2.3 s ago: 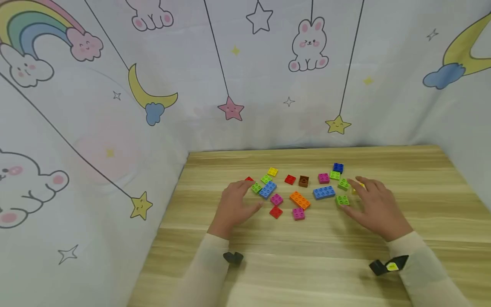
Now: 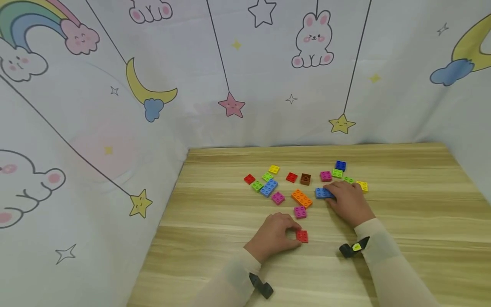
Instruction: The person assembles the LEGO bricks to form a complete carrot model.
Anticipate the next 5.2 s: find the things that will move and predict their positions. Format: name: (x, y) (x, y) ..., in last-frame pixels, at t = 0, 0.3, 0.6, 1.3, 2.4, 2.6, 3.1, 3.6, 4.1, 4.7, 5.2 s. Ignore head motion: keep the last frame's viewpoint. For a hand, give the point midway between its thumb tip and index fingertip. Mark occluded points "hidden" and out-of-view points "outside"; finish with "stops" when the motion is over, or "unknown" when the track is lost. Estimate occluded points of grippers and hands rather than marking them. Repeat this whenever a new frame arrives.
long light blue LEGO brick: (325, 193) (324, 193) (312, 213) (303, 231) stops
right hand: (319, 192) (317, 194) (306, 213) (297, 233) (297, 234) (297, 232) (300, 235) (299, 236) (298, 234) (305, 203) (296, 197)

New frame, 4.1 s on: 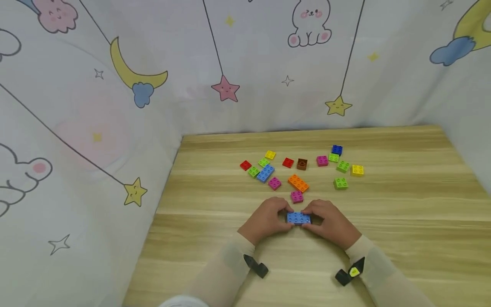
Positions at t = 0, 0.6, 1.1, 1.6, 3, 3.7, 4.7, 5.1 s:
long orange LEGO brick: (298, 183) (298, 183) (298, 183) (299, 183) (311, 211) stops
left hand: (288, 218) (290, 218) (289, 217) (289, 218) (290, 215) (290, 214) (290, 214) (285, 201)
right hand: (295, 220) (301, 189) (293, 183) (296, 186) (304, 212) stops

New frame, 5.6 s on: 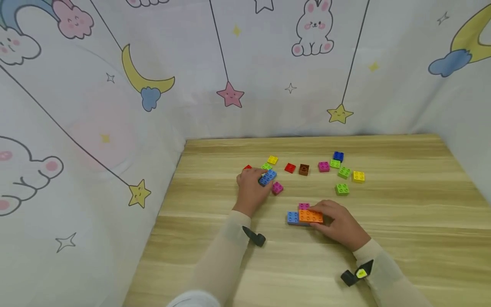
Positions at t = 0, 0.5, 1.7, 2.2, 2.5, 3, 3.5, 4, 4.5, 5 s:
long light blue LEGO brick: (268, 177) (268, 177) (288, 214) stops
left hand: (266, 176) (266, 175) (286, 214) (286, 216) (287, 215) (288, 215) stops
right hand: (303, 217) (303, 217) (302, 217) (302, 217) (302, 217) (303, 216) (302, 217) (302, 217) (303, 215) (333, 188)

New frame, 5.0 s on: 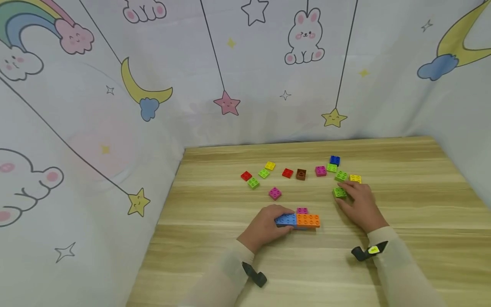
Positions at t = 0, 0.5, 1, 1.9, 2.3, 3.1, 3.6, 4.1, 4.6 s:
lime green square LEGO brick: (339, 193) (328, 202) (316, 217) stops
yellow square LEGO brick: (355, 178) (355, 178) (355, 178) (355, 178) (355, 178) (355, 178) (355, 179) (354, 180) (327, 192)
right hand: (331, 191) (320, 201) (308, 217) (305, 212) (305, 215) (314, 203) (348, 178) (348, 178) (322, 193)

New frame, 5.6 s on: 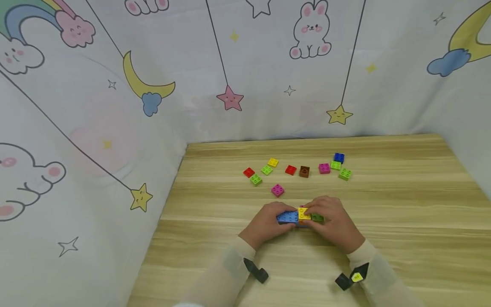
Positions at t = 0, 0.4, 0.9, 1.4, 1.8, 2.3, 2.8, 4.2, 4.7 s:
magenta square LEGO brick: (278, 190) (278, 190) (278, 190) (278, 190) (278, 190) (278, 189) (278, 189) (293, 214) (294, 214)
left hand: (292, 217) (292, 217) (292, 217) (291, 217) (290, 214) (276, 188) (276, 189) (290, 214) (290, 214)

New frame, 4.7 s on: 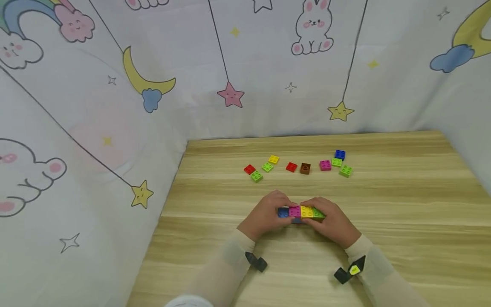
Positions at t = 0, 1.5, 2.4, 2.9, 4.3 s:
lime green square LEGO brick: (256, 177) (259, 176) (271, 182) (281, 208) (284, 211)
left hand: (291, 212) (256, 177) (268, 182) (278, 208) (280, 209)

